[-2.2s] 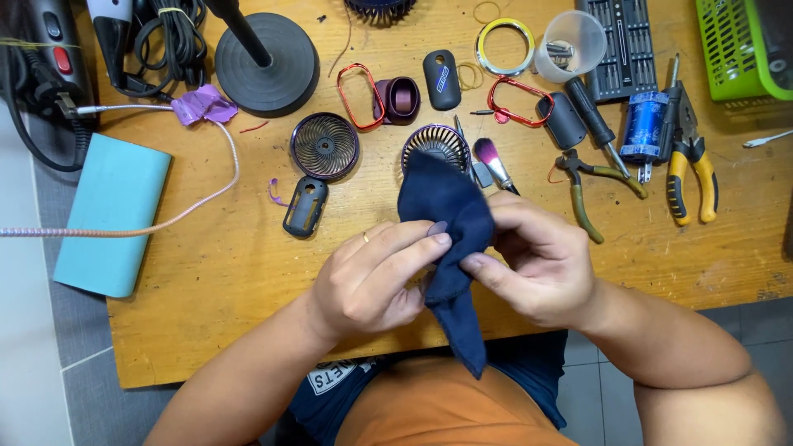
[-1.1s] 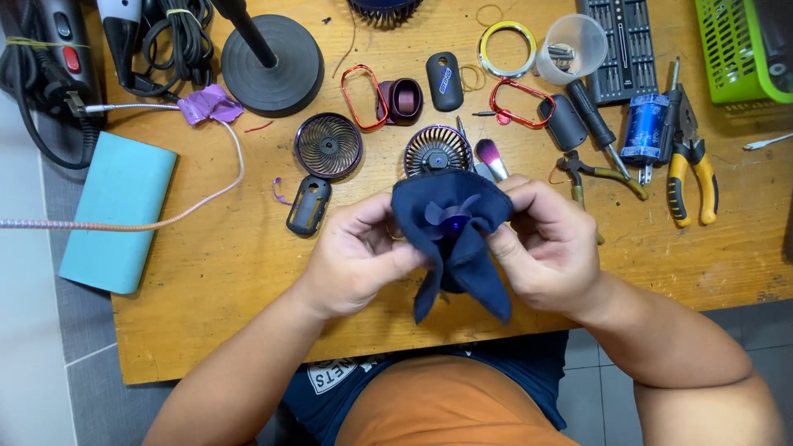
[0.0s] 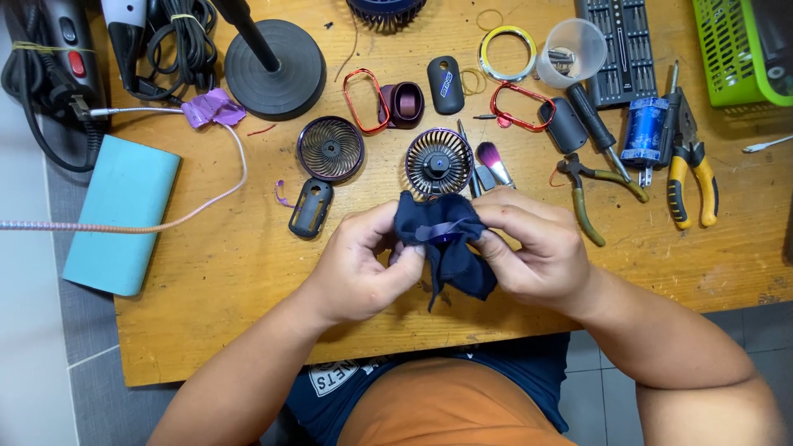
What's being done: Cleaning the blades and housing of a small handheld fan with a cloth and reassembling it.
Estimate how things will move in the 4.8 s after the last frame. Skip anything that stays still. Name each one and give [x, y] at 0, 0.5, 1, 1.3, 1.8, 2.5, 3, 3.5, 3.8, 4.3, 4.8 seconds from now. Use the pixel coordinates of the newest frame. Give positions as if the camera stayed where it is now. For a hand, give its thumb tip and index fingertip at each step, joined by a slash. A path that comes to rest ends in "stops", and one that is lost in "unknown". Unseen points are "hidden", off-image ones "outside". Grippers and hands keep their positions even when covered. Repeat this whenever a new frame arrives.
dark navy cloth: [446, 243] [443, 264] [441, 242] [445, 248] [449, 248] [445, 256] [444, 250] [440, 250] [450, 242] [433, 226] [446, 227]
purple fan blade: [446, 234] [435, 249] [459, 219] hidden hidden hidden hidden hidden [458, 211] [445, 195] [453, 207]
left hand: [418, 246]/[426, 251] [417, 260]/[410, 273] [410, 215]/[420, 219] [428, 235]/[437, 223] [415, 241]/[432, 251] [425, 248]/[420, 254] [423, 244]/[426, 244] [428, 238]/[429, 240] [416, 241]/[443, 213] [425, 219]/[435, 209] [434, 226]/[446, 225]
right hand: [473, 220]/[457, 229] [465, 238]/[447, 235] [471, 220]/[468, 224] [464, 219]/[453, 226] [473, 220]/[459, 228] [450, 247]/[445, 242] [454, 243]/[454, 238] [458, 242]/[451, 237] [492, 209]/[488, 220] [456, 234]/[454, 198] [460, 218]/[460, 208]

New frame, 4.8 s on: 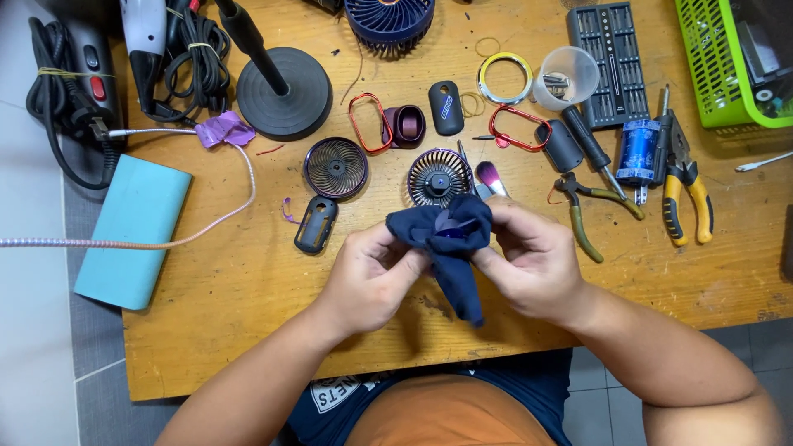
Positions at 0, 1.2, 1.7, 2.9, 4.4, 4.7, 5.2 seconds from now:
dark navy cloth: [446, 245] [444, 252] [451, 258] [460, 249] [427, 227] [438, 235] [455, 236]
purple fan blade: [452, 227] [453, 237] [487, 202] [445, 261] hidden hidden [430, 264]
left hand: [434, 244]/[446, 244] [433, 256]/[449, 239] [385, 245]/[386, 205] [436, 260]/[446, 230] [419, 234]/[415, 211] [418, 237]/[418, 215] [429, 262]/[435, 242]
right hand: [459, 237]/[459, 227] [456, 238]/[455, 247] [493, 215]/[485, 239] [466, 235]/[463, 230] [453, 266]/[434, 232] [456, 249]/[451, 230] [484, 233]/[483, 228]

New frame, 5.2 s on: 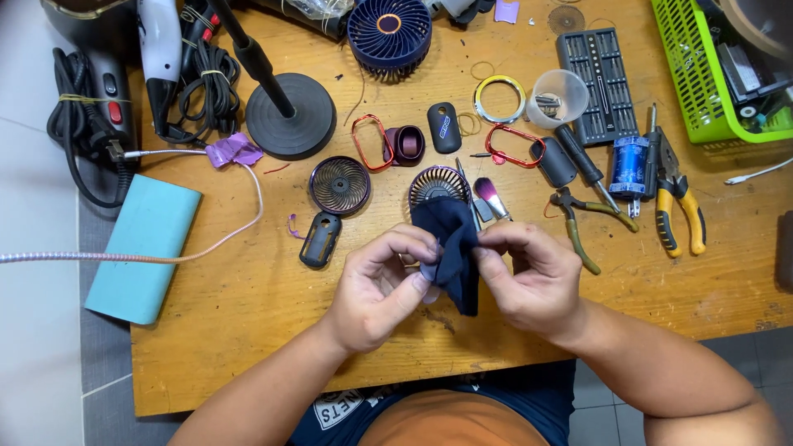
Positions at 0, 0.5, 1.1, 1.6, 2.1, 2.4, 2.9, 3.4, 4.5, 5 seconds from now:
dark navy cloth: [454, 248] [424, 247] [419, 243] [438, 239] [440, 233] [451, 232] [438, 224] [432, 245] [446, 241] [444, 235]
purple fan blade: [430, 275] hidden hidden hidden hidden [445, 255] hidden hidden hidden hidden
left hand: [429, 274]/[434, 253] [437, 269]/[438, 241] [435, 274]/[430, 242] [448, 261]/[440, 240] [441, 263]/[441, 241] [443, 265]/[425, 230] [440, 264]/[436, 226] [433, 264]/[426, 240] [437, 276]/[435, 252] [431, 269]/[430, 250]
right hand: [482, 245]/[480, 240] [460, 262]/[469, 250] [451, 259]/[461, 250] [460, 247]/[472, 221] [457, 251]/[450, 223] [465, 240]/[469, 222] [471, 248]/[465, 245] [455, 262]/[445, 259] [461, 273]/[448, 254] [457, 270]/[446, 245]

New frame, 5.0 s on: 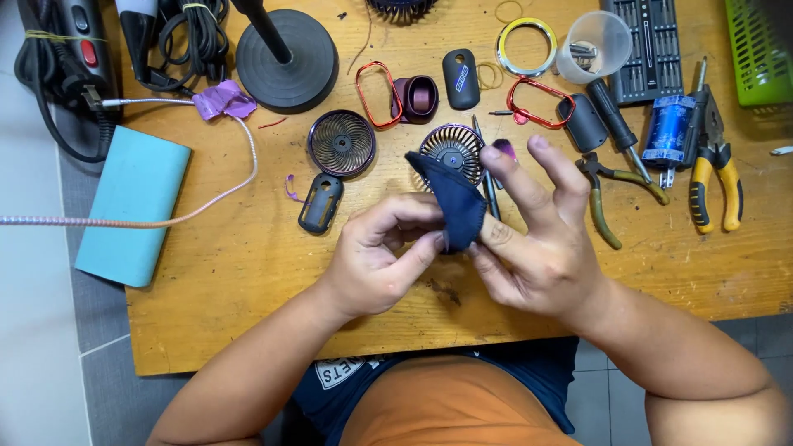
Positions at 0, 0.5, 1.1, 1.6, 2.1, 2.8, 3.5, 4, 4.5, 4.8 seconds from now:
dark navy cloth: [456, 202] [450, 198] [466, 230] [466, 256] [461, 268] [481, 287] [466, 254] [485, 233] [522, 247] [516, 261]
purple fan blade: hidden hidden [437, 236] [453, 244] [460, 224] [454, 226] [445, 243] [446, 225] [437, 196] [448, 209]
left hand: [439, 239]/[439, 218] [436, 236]/[439, 215] [438, 243]/[440, 211] [445, 252]/[448, 225] [452, 241]/[460, 227] [446, 244]/[454, 227] [435, 256]/[439, 226] [434, 234]/[441, 206] [442, 225]/[391, 147] [452, 224]/[433, 178]
right hand: [468, 241]/[457, 214] [463, 234]/[458, 213] [469, 241]/[459, 222] [481, 251]/[457, 252] [475, 241]/[465, 248] [481, 240]/[445, 237] [465, 261]/[449, 255] [519, 234]/[513, 222] [494, 220]/[532, 187] [459, 227]/[459, 188]

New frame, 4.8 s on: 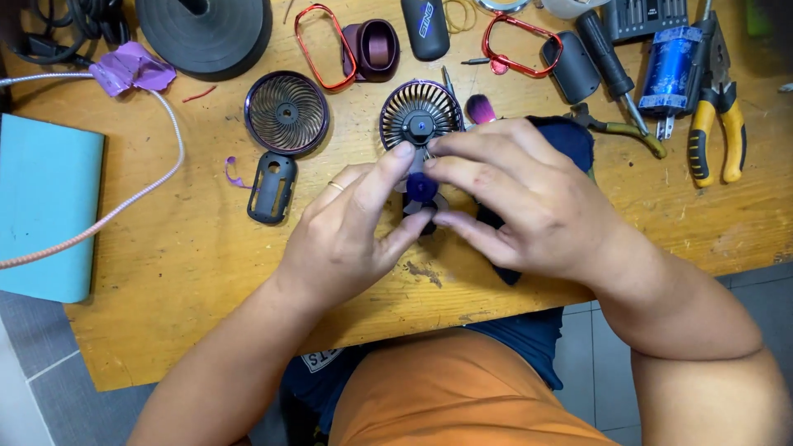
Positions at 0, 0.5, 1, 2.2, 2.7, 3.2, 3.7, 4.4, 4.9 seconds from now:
purple fan blade: [421, 188] [422, 181] [452, 106] [448, 162] [448, 160] [455, 159] [453, 168] [443, 167] [392, 124]
fan body with rear grille and handle: [420, 124] [420, 124] [420, 124] [423, 145] [422, 145] [415, 151] [417, 158] [425, 151] [386, 119]
left hand: [428, 203]/[399, 153] [433, 202]/[406, 154] [401, 176]/[362, 111] [411, 187]/[391, 131] [415, 192]/[394, 135] [424, 200]/[396, 145] [426, 209]/[398, 156] [402, 188]/[398, 141] [352, 157]/[352, 115]
right hand: [434, 209]/[432, 164] [431, 200]/[426, 159] [449, 145]/[465, 83] [454, 153]/[450, 126] [456, 154]/[458, 118] [461, 154]/[460, 118] [458, 162]/[458, 122] [435, 191]/[450, 143] [446, 208]/[454, 134]

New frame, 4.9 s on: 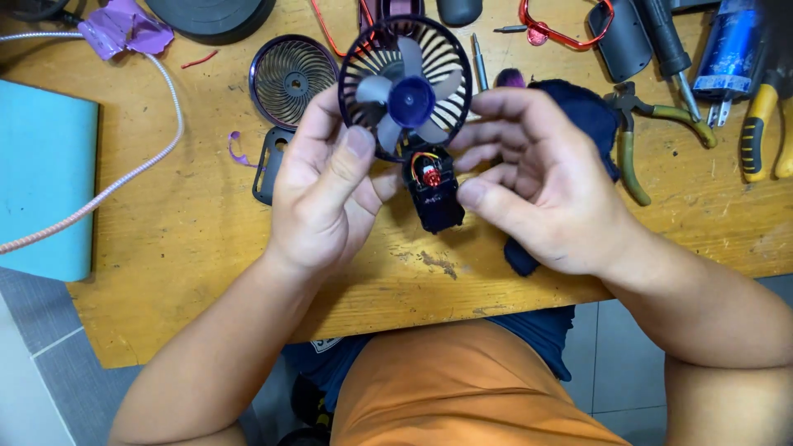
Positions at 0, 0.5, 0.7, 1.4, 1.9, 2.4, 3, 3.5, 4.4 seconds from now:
purple fan blade: [410, 100] [437, 119] [430, 133] [431, 129] [422, 134] [410, 122] stops
fan body with rear grille and handle: [405, 94] [429, 108] [425, 117] [426, 117] [417, 126] [406, 120] stops
left hand: [364, 137]/[365, 89] [418, 188]/[371, 76] [429, 180]/[373, 75] [306, 143]/[375, 76] [304, 119]/[383, 63] [345, 107]/[384, 70] [345, 112]/[372, 64] stops
right hand: [467, 197]/[479, 113] [447, 196]/[440, 157] [444, 199]/[436, 159] [445, 198]/[437, 161] [449, 199]/[443, 179] [450, 211]/[461, 107] [476, 203]/[502, 134] [465, 222]/[487, 131] [465, 211]/[501, 87]

